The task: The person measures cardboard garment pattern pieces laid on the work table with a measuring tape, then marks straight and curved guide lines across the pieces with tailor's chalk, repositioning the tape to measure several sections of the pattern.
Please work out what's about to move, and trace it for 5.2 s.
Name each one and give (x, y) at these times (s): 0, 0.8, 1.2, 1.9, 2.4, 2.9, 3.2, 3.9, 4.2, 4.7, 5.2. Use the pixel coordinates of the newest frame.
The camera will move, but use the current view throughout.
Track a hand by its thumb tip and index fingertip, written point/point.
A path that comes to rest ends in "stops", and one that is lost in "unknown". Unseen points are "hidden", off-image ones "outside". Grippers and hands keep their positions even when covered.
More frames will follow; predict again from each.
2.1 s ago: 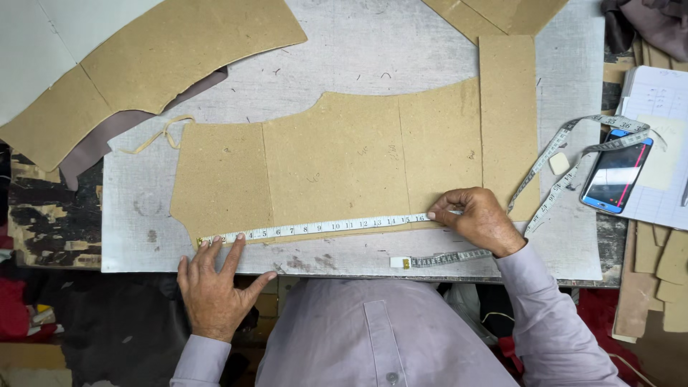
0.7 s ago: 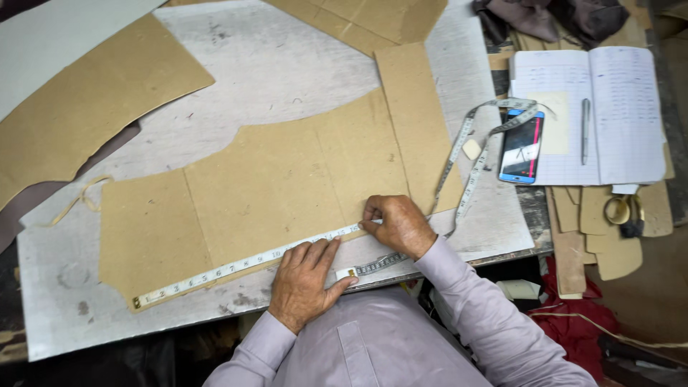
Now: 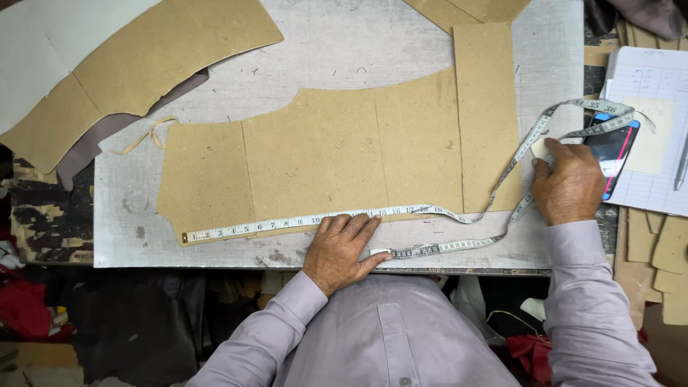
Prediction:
white measuring tape: (451, 215) (443, 212) (442, 211) (442, 211) (445, 212) (446, 214) (422, 212) (405, 216) (410, 219) (419, 253) (558, 300)
white tailor's chalk: (540, 148) (518, 162) (399, 225) (397, 228) (399, 234) (480, 219) hidden hidden hidden hidden hidden
left hand: (390, 259)/(376, 217) (390, 261)/(380, 216) (390, 262)/(380, 217) (389, 262)/(381, 218) (389, 262)/(381, 218) (382, 252)/(374, 214) (360, 229)/(362, 204) (351, 226)/(354, 206) (352, 227)/(355, 207) (392, 251)/(394, 244) (435, 305)/(442, 298)
right hand: (536, 163)/(550, 143) (523, 163)/(520, 153) (397, 228)/(402, 213) (393, 227)/(398, 218) (393, 232)/(396, 225) (469, 222)/(469, 221) (427, 216)/(435, 193) (418, 214)/(421, 207) (414, 227)/(421, 206) (412, 268)/(407, 243) (620, 293)/(611, 292)

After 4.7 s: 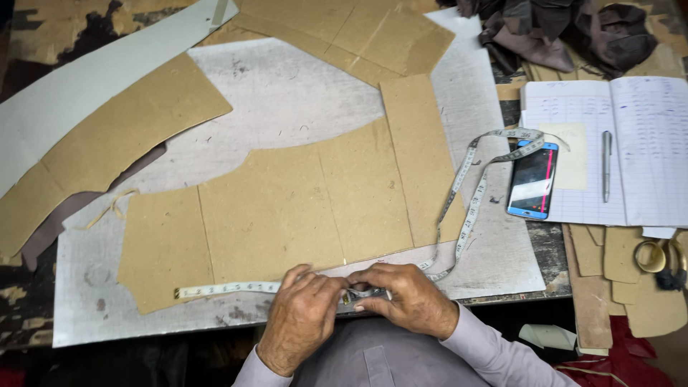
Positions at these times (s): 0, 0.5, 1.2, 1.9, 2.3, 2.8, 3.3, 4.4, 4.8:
white measuring tape: (365, 290) (509, 322) (515, 240) (501, 240) (484, 247) (484, 216) (478, 222) (466, 226) (472, 226)
left hand: (340, 291)/(341, 283) (380, 343)/(389, 334) (387, 300)/(400, 288) (387, 309)/(398, 299) (378, 310)/(382, 296) (369, 293)/(360, 278) (396, 316)/(374, 263) (395, 312)/(363, 259) (394, 313)/(364, 259)
right hand: (358, 306)/(352, 281) (578, 307)/(572, 306) (422, 228)/(444, 197) (414, 231)/(430, 200) (412, 315)/(403, 297) (395, 253)/(401, 252) (390, 243)/(393, 242) (485, 222)/(488, 225) (485, 223)/(494, 224)

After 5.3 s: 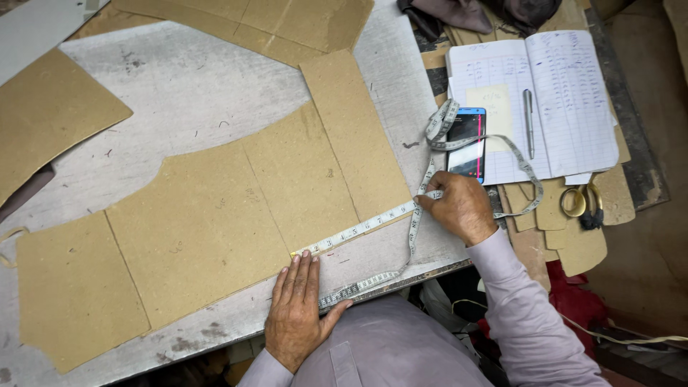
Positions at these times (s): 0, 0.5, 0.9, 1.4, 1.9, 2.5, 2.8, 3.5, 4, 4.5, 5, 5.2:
left hand: (349, 305)/(312, 260) (349, 307)/(312, 262) (350, 306)/(313, 262) (349, 307)/(312, 262) (350, 307)/(312, 263) (351, 308)/(313, 262) (351, 307)/(313, 261) (354, 305)/(316, 259) (354, 307)/(316, 260) (344, 293)/(315, 259) (294, 269)/(302, 254) (295, 267)/(303, 253)
right hand: (419, 203)/(432, 194) (483, 182)/(479, 163) (491, 181)/(485, 161) (424, 227)/(416, 209) (411, 226)/(419, 210) (409, 227)/(418, 210) (410, 226)/(418, 209) (413, 222)/(419, 209) stops

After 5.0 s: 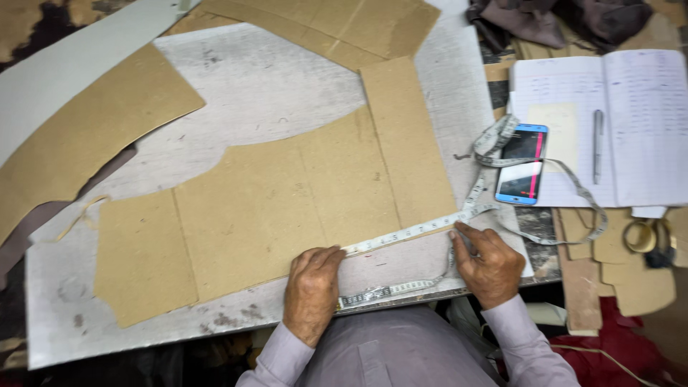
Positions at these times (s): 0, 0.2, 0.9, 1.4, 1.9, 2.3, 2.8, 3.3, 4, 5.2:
white measuring tape: (462, 216) (465, 216) (465, 214) (425, 231) (367, 248) (333, 245) (336, 241) (332, 249) (399, 233) (401, 232)
left hand: (331, 265)/(340, 251) (332, 263)/(341, 251) (333, 263)/(348, 243) (333, 264)/(343, 252) (223, 282)/(221, 270) (136, 299)/(112, 299) (137, 300)/(106, 308) (125, 307)/(116, 305) (132, 305)/(121, 306) (128, 309)/(120, 310)
right hand: (453, 234)/(458, 224) (456, 235)/(460, 223) (483, 215)/(489, 202) (440, 227)/(443, 217) (427, 240)/(429, 234) (394, 232)/(396, 230) (390, 232)/(395, 229) (374, 245)/(378, 242) (466, 213)/(466, 215) (467, 211)/(471, 207)

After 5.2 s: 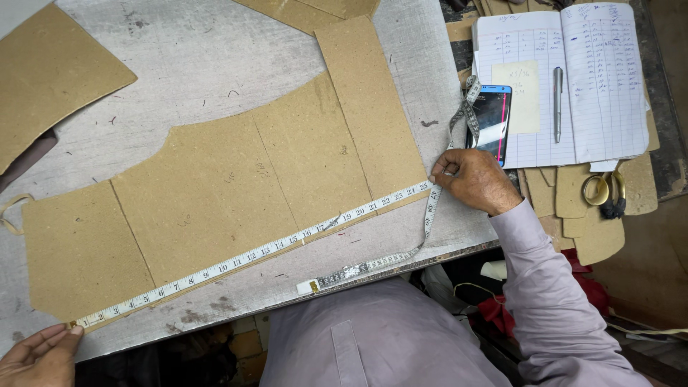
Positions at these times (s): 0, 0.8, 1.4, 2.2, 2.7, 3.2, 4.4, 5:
left hand: (76, 321)/(66, 324) (75, 329)/(76, 330) (76, 335)/(68, 331) (76, 327)/(77, 329) (80, 323)/(81, 327) (89, 301)/(89, 310) (81, 324)/(86, 328) (77, 326)/(82, 331)
right hand: (435, 180)/(438, 175) (435, 178)/(438, 172) (435, 177)/(439, 171) (434, 178)/(438, 170) (433, 178)/(439, 171) (445, 171)/(446, 171) stops

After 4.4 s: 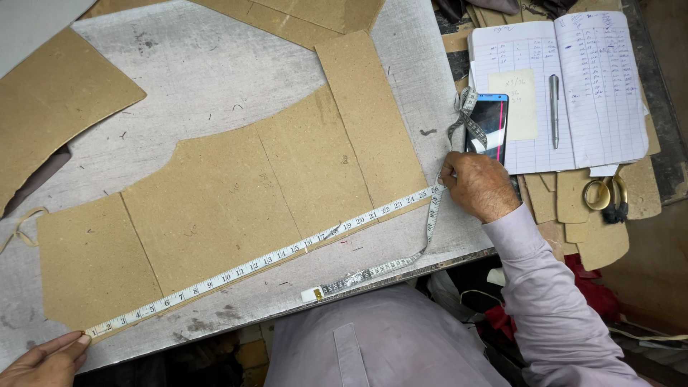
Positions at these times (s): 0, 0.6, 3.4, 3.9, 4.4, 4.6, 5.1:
left hand: (90, 332)/(95, 336) (86, 334)/(91, 339) (83, 326)/(84, 325) (83, 331)/(77, 329) (82, 332)/(77, 328) (81, 333)/(77, 328) (59, 323)/(53, 317)

